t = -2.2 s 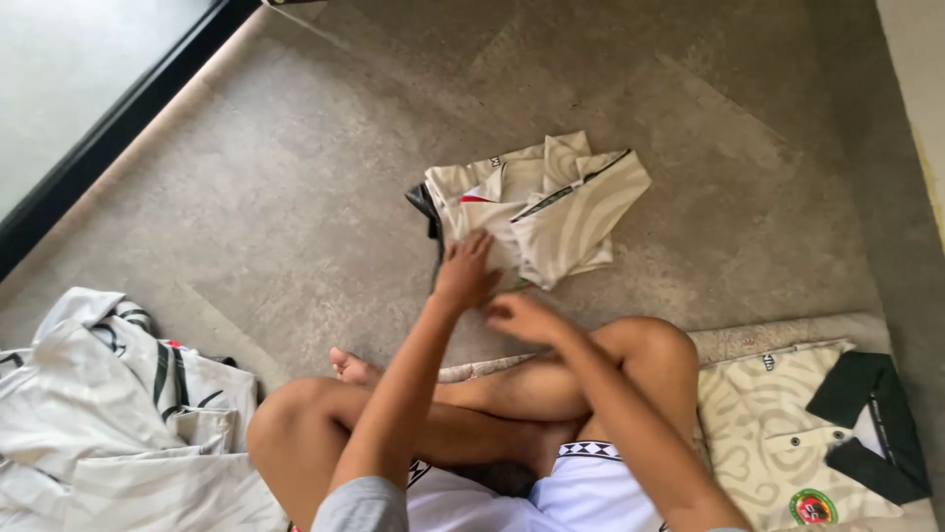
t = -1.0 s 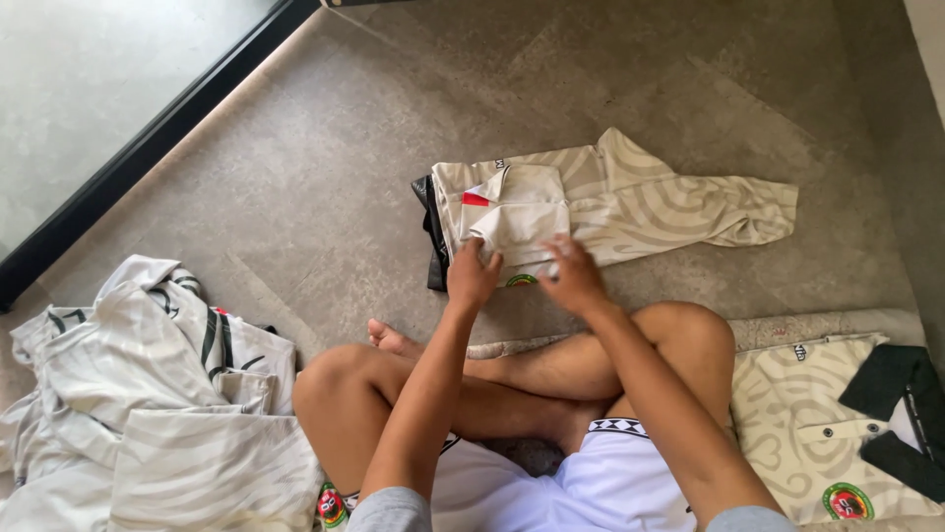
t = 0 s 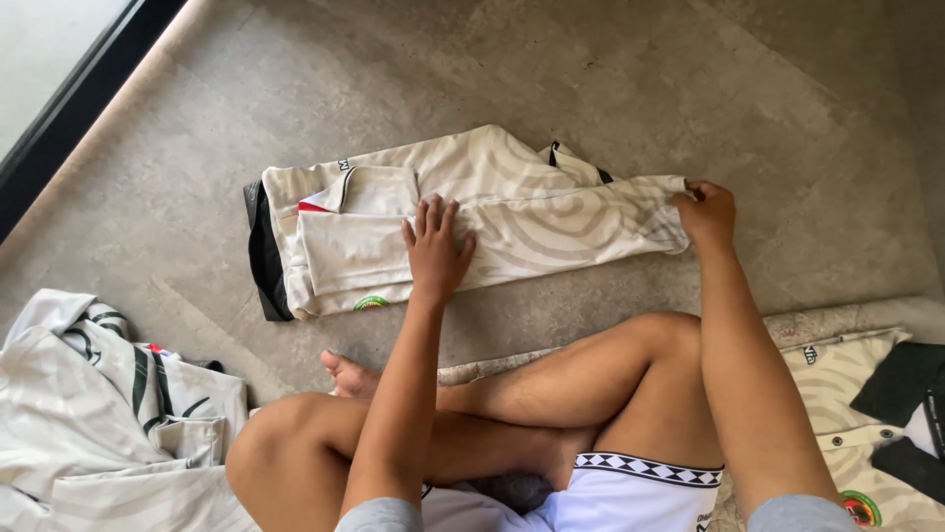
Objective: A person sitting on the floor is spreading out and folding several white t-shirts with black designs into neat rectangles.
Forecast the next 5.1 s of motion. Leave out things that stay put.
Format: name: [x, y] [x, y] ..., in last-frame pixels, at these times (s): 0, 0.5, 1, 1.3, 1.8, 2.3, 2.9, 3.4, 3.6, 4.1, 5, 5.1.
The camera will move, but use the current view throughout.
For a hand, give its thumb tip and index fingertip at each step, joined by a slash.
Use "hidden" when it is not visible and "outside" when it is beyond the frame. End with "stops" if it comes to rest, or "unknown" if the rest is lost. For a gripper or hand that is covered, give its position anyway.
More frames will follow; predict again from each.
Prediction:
cream patterned polo shirt with black collar: [480, 222] [482, 220] [481, 226] [482, 221] [529, 218] [527, 211] [483, 212] [489, 212] [499, 204] [519, 183] [530, 139] [533, 150]
left hand: [472, 239]/[455, 203] [478, 249]/[460, 214] [476, 252]/[458, 217] [474, 253]/[458, 217] [392, 248]/[386, 241] [422, 275]/[412, 269] [403, 288]/[404, 277] [411, 227]/[393, 192] [406, 221]/[378, 186] [423, 126]/[419, 89] [495, 200]/[492, 147] [483, 209]/[476, 160]
right hand: [675, 198]/[685, 187] [664, 214]/[677, 208] [707, 161]/[697, 159] [624, 182]/[645, 150] [576, 212]/[603, 187] [499, 245]/[499, 221] [443, 81]/[444, 47] [492, 215]/[486, 178] [664, 115]/[700, 91] [601, 115]/[606, 72] [552, 240]/[544, 191] [601, 282]/[588, 234]

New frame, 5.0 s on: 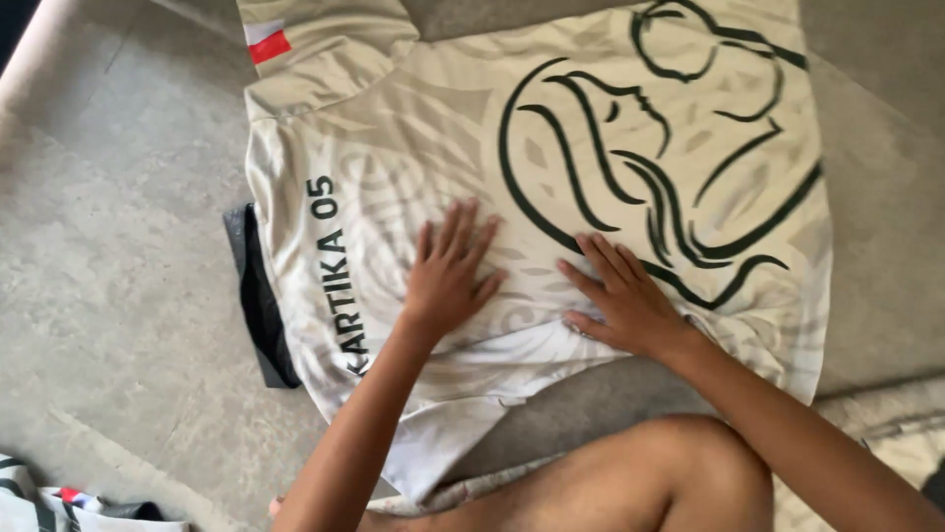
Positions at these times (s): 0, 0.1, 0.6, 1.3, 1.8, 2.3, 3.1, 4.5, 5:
cream patterned polo shirt with black collar: [539, 207] [541, 217] [544, 242] [569, 275] [525, 211] [549, 211] stops
left hand: [503, 277]/[496, 220] [489, 285]/[478, 233] [515, 414]/[458, 327] [416, 307]/[385, 276] [398, 235]/[357, 193] [466, 298]/[434, 251] [397, 327]/[367, 301] [382, 346]/[368, 338] [391, 360]/[379, 357]
right hand: [568, 317]/[558, 266] [621, 356]/[607, 308] [736, 363]/[729, 352] [662, 284]/[685, 243] [614, 191]/[653, 146] [560, 256]/[567, 216] [544, 322]/[543, 278] [465, 391]/[478, 361] [470, 387]/[486, 386]

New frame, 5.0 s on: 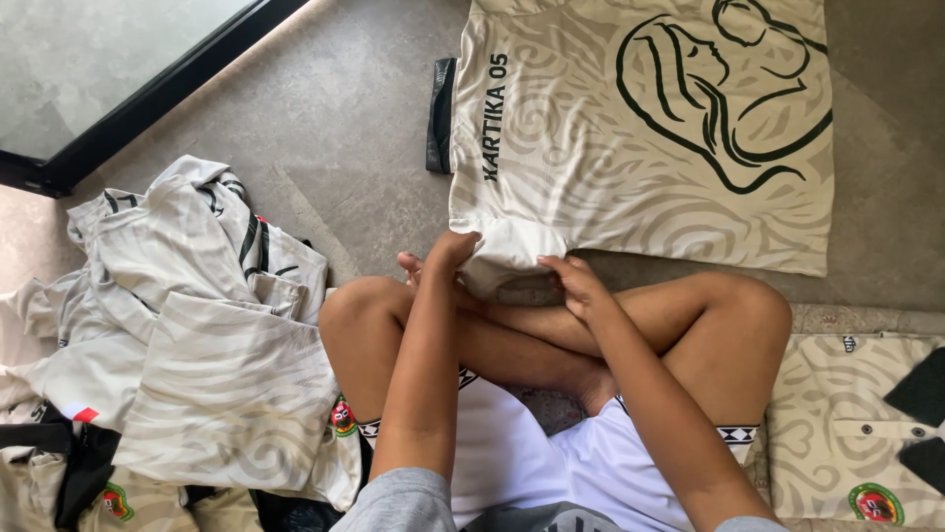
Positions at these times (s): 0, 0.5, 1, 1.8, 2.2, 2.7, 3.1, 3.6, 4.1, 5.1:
cream patterned polo shirt with black collar: [638, 126] [632, 122] [635, 131] [638, 127] [635, 134] [602, 134] [595, 128] [592, 130] [608, 135] [649, 138]
left hand: [476, 236]/[461, 245] [546, 277]/[540, 248] [500, 202]/[493, 177] [541, 298]/[526, 266] [523, 320]/[510, 301] [431, 193]/[416, 211] [432, 189]/[427, 200] [430, 184]/[428, 190] [427, 188]/[420, 196] [619, 272]/[621, 256]
right hand: [540, 256]/[552, 265] [545, 283]/[568, 263] [756, 245]/[777, 215] [677, 230]/[684, 202] [542, 327]/[535, 307] [492, 249]/[490, 230] [466, 247]/[471, 221] [465, 263]/[462, 233] [559, 240]/[565, 232] [781, 235]/[790, 227]

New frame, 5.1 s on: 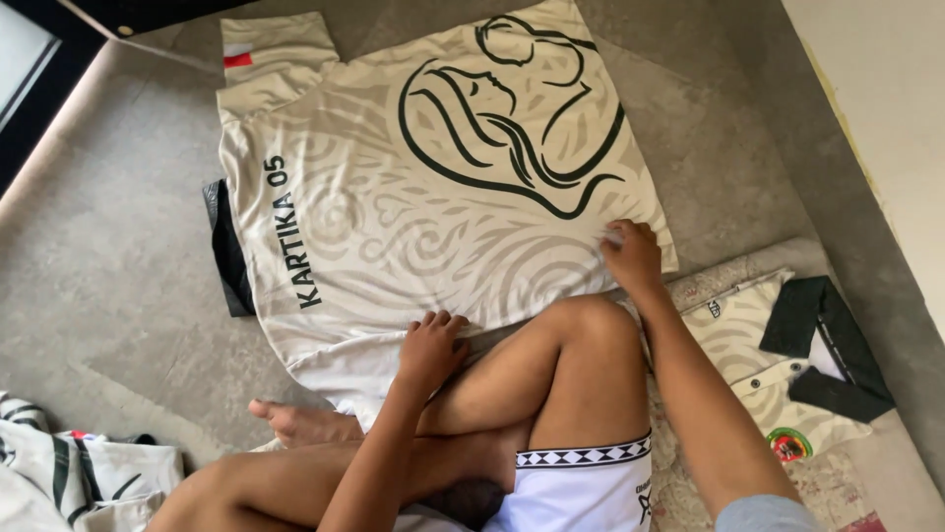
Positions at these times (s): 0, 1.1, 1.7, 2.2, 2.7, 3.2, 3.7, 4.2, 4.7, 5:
cream patterned polo shirt with black collar: [443, 192] [431, 203] [431, 206] [435, 199] [401, 185] [374, 144] [340, 188] [303, 192] [278, 192] [255, 186]
left hand: [467, 347]/[464, 327] [492, 331]/[481, 324] [382, 454]/[381, 427] [367, 421]/[366, 416] [263, 324]/[279, 316] [119, 161]/[95, 132] [178, 321]/[172, 318] [173, 337]/[181, 336] [188, 332]/[181, 348] [179, 319]/[162, 344]
right hand: [604, 244]/[610, 229] [644, 265]/[634, 260] [644, 272]/[634, 270] [657, 272]/[656, 270] [618, 204]/[622, 199] [602, 94]/[597, 92] [392, 289]/[384, 251] [315, 266]/[319, 231] [224, 213]/[229, 202] [212, 173]/[225, 172]

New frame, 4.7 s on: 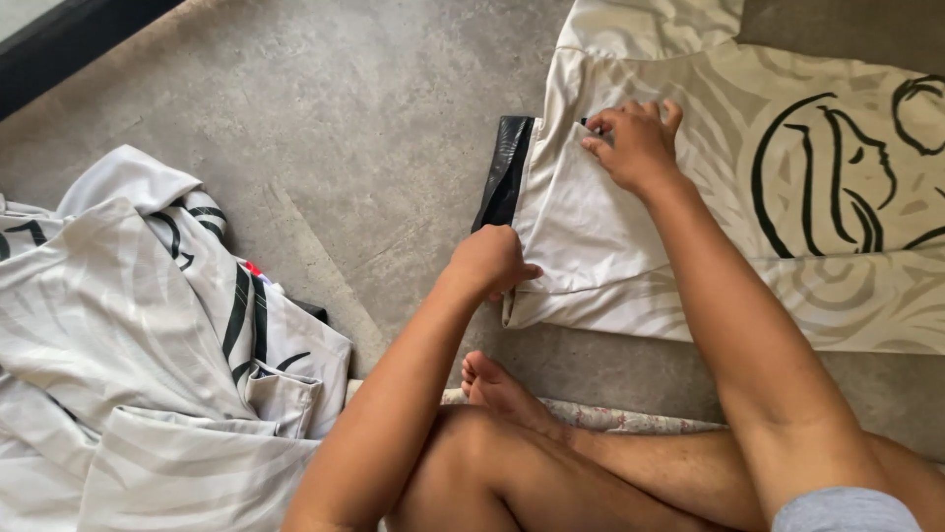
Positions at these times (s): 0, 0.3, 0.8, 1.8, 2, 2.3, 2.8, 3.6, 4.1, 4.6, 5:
cream patterned polo shirt with black collar: [746, 192] [733, 174] [761, 174] [766, 192] [784, 188] [801, 177] [822, 215] [779, 223] [775, 236] [767, 249] [767, 251]
left hand: [529, 272]/[509, 282] [535, 256]/[504, 273] [529, 273]/[511, 287] [715, 234]/[727, 223] [736, 235]/[720, 222] [741, 223]/[732, 208] [760, 326]/[763, 257] [537, 265]/[516, 262] [505, 317]/[489, 301] [502, 319]/[481, 292] [495, 305]/[488, 297]
right hand: [587, 143]/[592, 131] [609, 92]/[616, 97] [672, 69]/[689, 51] outside outside outside [944, 341]/outside [842, 308]/[883, 271] [583, 329]/[584, 309] [596, 327]/[593, 318] [599, 326]/[596, 317]

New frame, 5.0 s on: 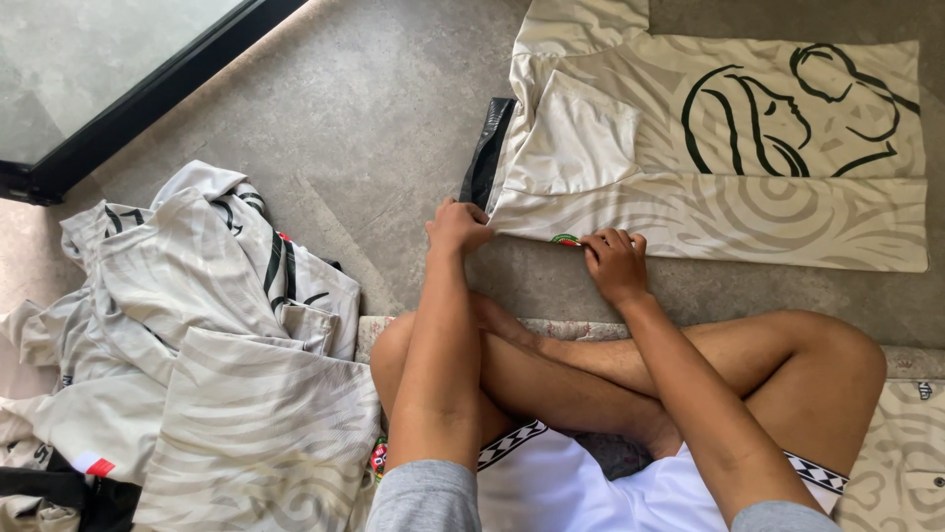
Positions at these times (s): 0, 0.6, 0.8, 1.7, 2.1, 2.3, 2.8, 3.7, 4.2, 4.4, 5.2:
cream patterned polo shirt with black collar: [706, 148] [703, 146] [699, 143] [694, 133] [696, 141] [697, 129] [699, 123] [698, 129] [708, 132] [685, 145] [742, 157]
left hand: [490, 229]/[485, 225] [497, 220]/[484, 211] [492, 211]/[479, 204] [582, 216]/[560, 176] [580, 215]/[561, 173] [582, 215]/[563, 173] [577, 215]/[557, 213] [527, 152]/[536, 129] [621, 186]/[633, 151] [634, 190]/[642, 154] [653, 208]/[643, 161]
right hand: [586, 250]/[582, 241] [598, 249]/[589, 241] [596, 243]/[592, 236] [577, 119]/[583, 87] [589, 110]/[593, 97] [592, 100]/[592, 82] [570, 203]/[570, 180] [583, 161]/[583, 151] [661, 172]/[672, 139] [787, 185]/[813, 154] [864, 262]/[896, 230]

